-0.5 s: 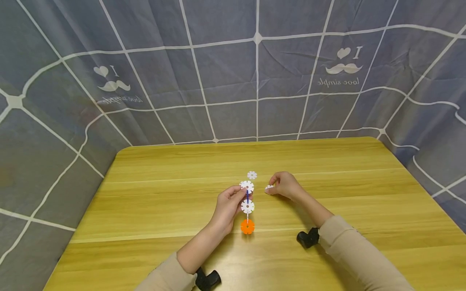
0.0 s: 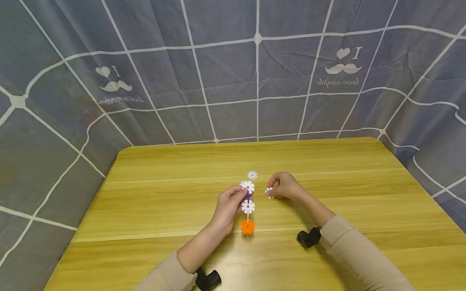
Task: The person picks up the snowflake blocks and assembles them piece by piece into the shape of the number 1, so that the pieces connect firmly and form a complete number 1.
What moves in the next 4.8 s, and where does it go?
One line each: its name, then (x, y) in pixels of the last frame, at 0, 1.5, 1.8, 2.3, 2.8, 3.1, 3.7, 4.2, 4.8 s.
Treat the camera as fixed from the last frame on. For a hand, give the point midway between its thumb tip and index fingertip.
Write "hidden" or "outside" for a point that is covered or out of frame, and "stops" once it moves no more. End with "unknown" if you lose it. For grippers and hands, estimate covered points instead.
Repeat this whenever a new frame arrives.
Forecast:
white snowflake block: (269, 192) (251, 178) (250, 179) (250, 180) (251, 180) (250, 180) stops
right hand: (266, 192) (249, 175) (249, 175) (245, 174) (243, 176) (243, 176) (245, 177) (249, 178) (248, 181)

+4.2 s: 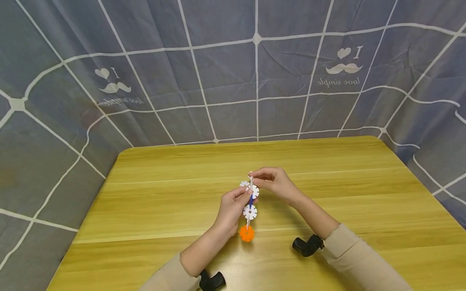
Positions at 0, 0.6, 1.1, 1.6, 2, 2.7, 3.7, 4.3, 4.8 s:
snowflake block chain with orange end: (250, 213) (250, 215) (248, 217) (242, 216) (240, 215) (240, 215) (243, 218) stops
white snowflake block: (251, 182) (250, 185) (248, 188) (243, 187) (240, 187) (239, 188) (243, 190) (244, 190) (248, 191)
yellow-green snowflake block: hidden hidden hidden (251, 208) (250, 206) (252, 205) (258, 187) (256, 181) (252, 179)
left hand: (251, 190) (250, 186) (248, 186) (241, 187) (239, 186) (238, 187) (241, 189) (244, 189) (247, 190)
right hand: (249, 179) (247, 182) (249, 180) (249, 194) (245, 207) (249, 205) (254, 185) (252, 177) (248, 175)

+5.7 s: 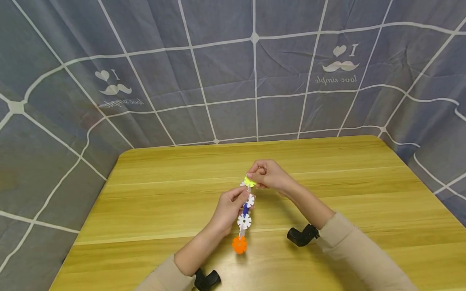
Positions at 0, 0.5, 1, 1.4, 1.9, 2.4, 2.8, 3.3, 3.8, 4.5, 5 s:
white snowflake block: (249, 191) (249, 193) (248, 192) (247, 188) (247, 189) (247, 192) (247, 193) (244, 190) (239, 190) stops
yellow-green snowflake block: (250, 181) (251, 183) (250, 183) (247, 179) (247, 180) (246, 183) (247, 184) (243, 180) (238, 180) stops
left hand: (247, 190) (248, 192) (248, 191) (247, 187) (245, 184) (245, 185) (246, 185) (242, 183) (237, 184) stops
right hand: (246, 177) (248, 180) (247, 180) (247, 177) (245, 178) (247, 180) (252, 175) (256, 170) (251, 172) stops

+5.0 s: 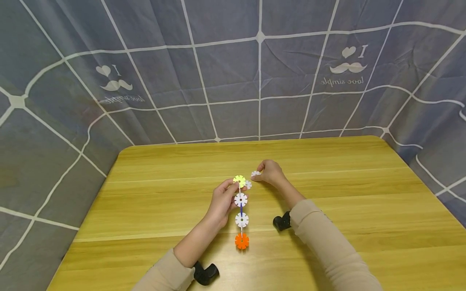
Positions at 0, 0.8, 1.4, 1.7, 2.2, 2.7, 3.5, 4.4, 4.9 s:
snowflake block chain with orange end: (242, 220) (242, 220) (243, 222) (243, 223) (244, 226) (245, 227) (245, 227) (244, 230) (249, 226)
white snowflake block: (240, 190) (240, 191) (241, 192) (242, 193) (244, 195) (245, 196) (246, 196) stops
yellow-green snowflake block: (240, 181) (240, 181) (240, 183) (242, 183) (244, 186) (246, 187) stops
white snowflake block: (256, 174) (258, 175) (254, 174) (252, 173) (246, 174) (247, 175) (246, 175) (247, 178) (248, 175)
left hand: (238, 184) (238, 185) (239, 186) (240, 186) (242, 188) (244, 188) (245, 188) stops
right hand: (253, 175) (255, 175) (252, 172) (250, 171) (244, 171) stops

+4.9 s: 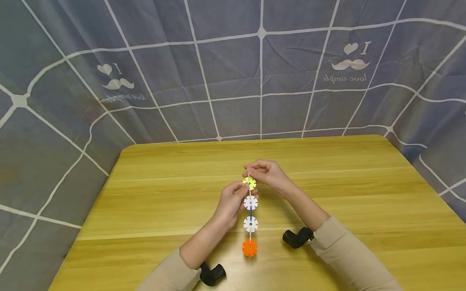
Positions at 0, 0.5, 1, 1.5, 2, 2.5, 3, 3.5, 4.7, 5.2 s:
snowflake block chain with orange end: (250, 224) (252, 227) (252, 232) (246, 232) (241, 228) stops
white snowflake block: (250, 193) (250, 196) (249, 199) (247, 200) (241, 197) (240, 198) (241, 199) (240, 200) (246, 202) (245, 200)
yellow-green snowflake block: (250, 184) (252, 186) (250, 188) (249, 191) (242, 188) (241, 189) (241, 190) (241, 192) (248, 193) (247, 191)
white snowflake block: (249, 173) (248, 176) (245, 177) (247, 178) (240, 177) (239, 177) (240, 179) (240, 180) (247, 182) (246, 180)
white snowflake block: (250, 184) (250, 184) (250, 184) (250, 184) (250, 184) (248, 183) (249, 185) (245, 171) stops
left hand: (248, 185) (250, 181) (248, 178) (247, 181) (238, 177) (238, 178) (238, 179) (238, 180) (246, 181) (245, 180)
right hand: (244, 171) (243, 173) (241, 175) (242, 175) (247, 175) (245, 184) (246, 184) (244, 169) stops

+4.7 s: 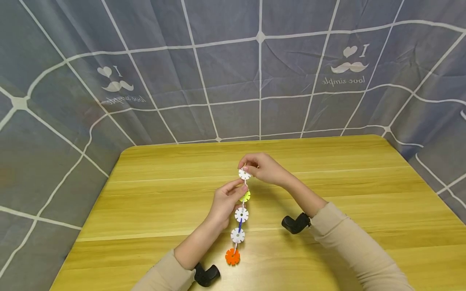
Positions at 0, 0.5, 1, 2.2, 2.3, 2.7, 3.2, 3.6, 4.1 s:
snowflake block chain with orange end: (237, 235) (237, 234) (238, 241) (242, 233) (242, 229) (241, 221) (244, 216) (247, 207) (245, 199)
white snowflake block: (243, 205) (242, 203) (244, 210) (242, 202) (240, 199) (237, 192) (240, 189) (244, 181) (243, 176)
yellow-green snowflake block: (245, 196) (244, 194) (248, 200) (244, 193) (242, 190) (238, 183) (240, 180) (241, 173) (242, 168)
white snowflake block: (245, 184) (244, 183) (247, 189) (242, 184) (239, 181) (234, 174) (236, 172) (240, 165) (242, 162)
white snowflake block: (245, 174) (244, 172) (249, 179) (241, 174) (239, 172) (233, 166) (234, 164) (238, 157) (241, 155)
left hand: (243, 184) (243, 182) (245, 188) (239, 181) (237, 179) (232, 172) (232, 171) (236, 168) (235, 163)
right hand: (239, 170) (239, 169) (244, 175) (246, 173) (246, 177) (242, 203) (242, 201) (246, 192) (245, 185)

